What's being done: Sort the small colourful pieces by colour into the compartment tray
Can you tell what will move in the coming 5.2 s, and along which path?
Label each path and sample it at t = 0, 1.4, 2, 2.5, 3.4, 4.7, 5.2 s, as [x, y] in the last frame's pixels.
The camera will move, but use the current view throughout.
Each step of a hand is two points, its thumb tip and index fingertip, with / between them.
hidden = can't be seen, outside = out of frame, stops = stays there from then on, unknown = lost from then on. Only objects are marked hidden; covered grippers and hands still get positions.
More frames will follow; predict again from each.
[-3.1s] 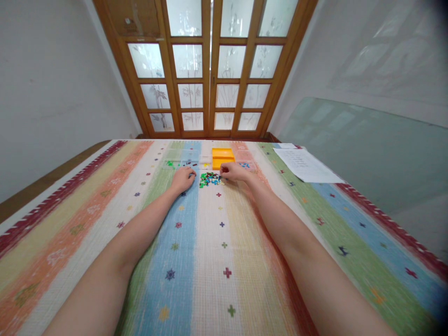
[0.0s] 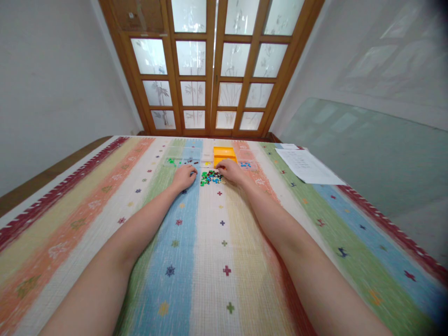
small green piece: hidden hidden hidden hidden hidden [203, 176] [191, 163]
left hand: [196, 174]/[197, 175] [195, 174]/[197, 175] [195, 174]/[197, 175] [196, 174]/[198, 175] [203, 183]/[205, 181] [203, 178]/[204, 178] [192, 166]/[192, 165]
right hand: [220, 170]/[215, 170] [220, 166]/[218, 165] [213, 166]/[209, 157] [216, 167]/[213, 158] [215, 170]/[212, 171] [213, 175]/[211, 177] [213, 176]/[211, 177]

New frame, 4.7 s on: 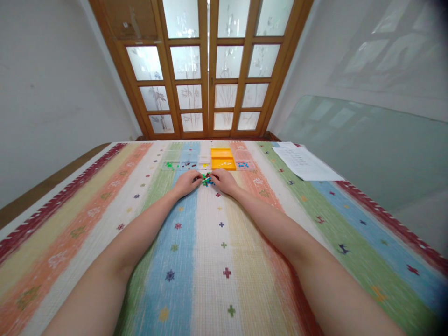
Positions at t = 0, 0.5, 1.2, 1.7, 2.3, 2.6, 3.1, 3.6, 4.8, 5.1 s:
small green piece: [201, 178] [188, 166] [170, 164] hidden hidden hidden hidden hidden hidden hidden
small blue piece: hidden hidden hidden hidden hidden [206, 184] [238, 160] [242, 161] hidden hidden
left hand: [201, 180]/[202, 181] [189, 169]/[190, 168] [170, 165]/[170, 161] [171, 164]/[169, 159] [184, 171]/[188, 163] [193, 176]/[199, 173] [200, 181]/[204, 181] [198, 182]/[204, 183] [198, 182]/[199, 183] [199, 182]/[200, 183]
right hand: [211, 177]/[209, 179] [211, 177]/[209, 180] [210, 178]/[208, 180] [210, 178]/[208, 180] [208, 187]/[207, 186] [206, 186]/[205, 187] [237, 161]/[235, 161] [242, 161]/[239, 162] [228, 168]/[226, 170] [228, 168]/[226, 170]

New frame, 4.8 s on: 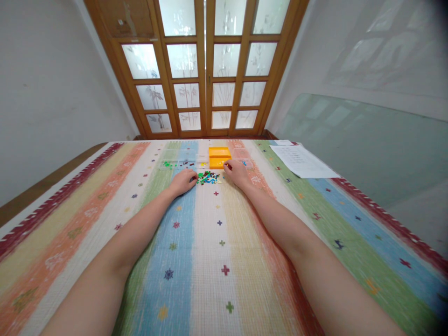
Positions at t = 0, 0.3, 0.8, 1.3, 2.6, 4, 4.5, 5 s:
small black piece: hidden [197, 177] [187, 165] [185, 166] [184, 164] hidden hidden hidden
left hand: [196, 180]/[197, 182] [197, 181]/[198, 182] [185, 169]/[189, 166] [187, 172]/[190, 163] [184, 168]/[184, 167] [193, 179]/[195, 179] [197, 182]/[199, 183] [197, 182]/[199, 181]
right hand: [226, 166]/[224, 169] [226, 166]/[224, 169] [226, 166]/[224, 168] [226, 167]/[224, 169] [225, 168]/[223, 170] [224, 169]/[222, 171] [223, 168]/[222, 171] [211, 175]/[210, 177]

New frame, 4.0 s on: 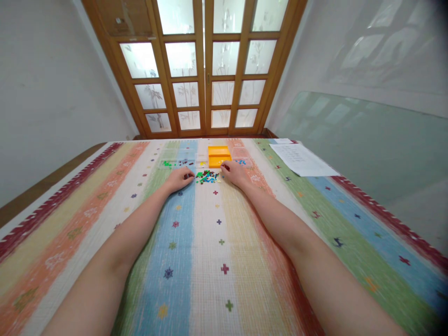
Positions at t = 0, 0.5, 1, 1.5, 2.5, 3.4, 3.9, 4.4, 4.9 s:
small green piece: hidden hidden hidden [200, 179] [170, 162] hidden hidden hidden hidden
small blue piece: hidden hidden hidden hidden hidden hidden hidden [208, 179] [218, 167]
left hand: [193, 179]/[194, 179] [196, 182]/[198, 182] [196, 181]/[199, 181] [199, 182]/[204, 183] [172, 165]/[172, 160] [188, 172]/[192, 168] [195, 178]/[198, 178] [201, 185]/[203, 182] [198, 182]/[201, 182]
right hand: [223, 168]/[221, 170] [223, 167]/[221, 170] [210, 174]/[210, 177] [212, 172]/[213, 176] [212, 173]/[212, 177] [202, 187]/[201, 186] [213, 176]/[210, 177] [210, 181]/[208, 180] [219, 169]/[217, 169]

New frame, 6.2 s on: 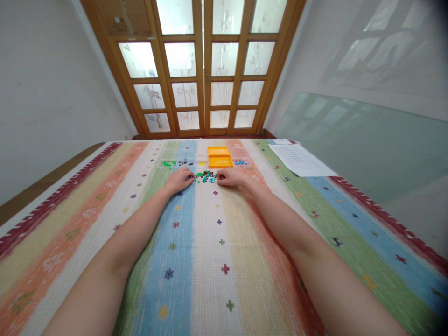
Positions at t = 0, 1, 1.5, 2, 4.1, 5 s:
small white piece: [218, 178] [227, 162] hidden hidden hidden hidden
right hand: [220, 182]/[221, 182] [227, 161]/[228, 159] [223, 171]/[220, 172] [218, 175]/[217, 176] [214, 174]/[213, 177] [200, 190]/[194, 186]

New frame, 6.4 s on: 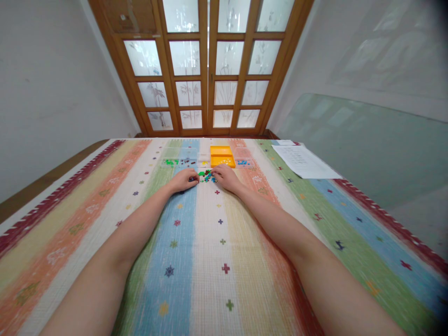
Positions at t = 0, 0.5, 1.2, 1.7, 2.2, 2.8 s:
small black piece: [197, 178] [187, 164] [184, 163] hidden hidden hidden
small blue piece: hidden hidden hidden hidden [210, 180] [239, 158]
left hand: [197, 182]/[198, 183] [187, 168]/[188, 168] [184, 167]/[186, 159] [186, 169]/[188, 161] [188, 170]/[191, 163] [195, 176]/[199, 175]
right hand: [213, 174]/[210, 175] [214, 173]/[211, 175] [215, 174]/[211, 176] [215, 180]/[211, 179] [211, 183]/[210, 182] [238, 159]/[237, 160]

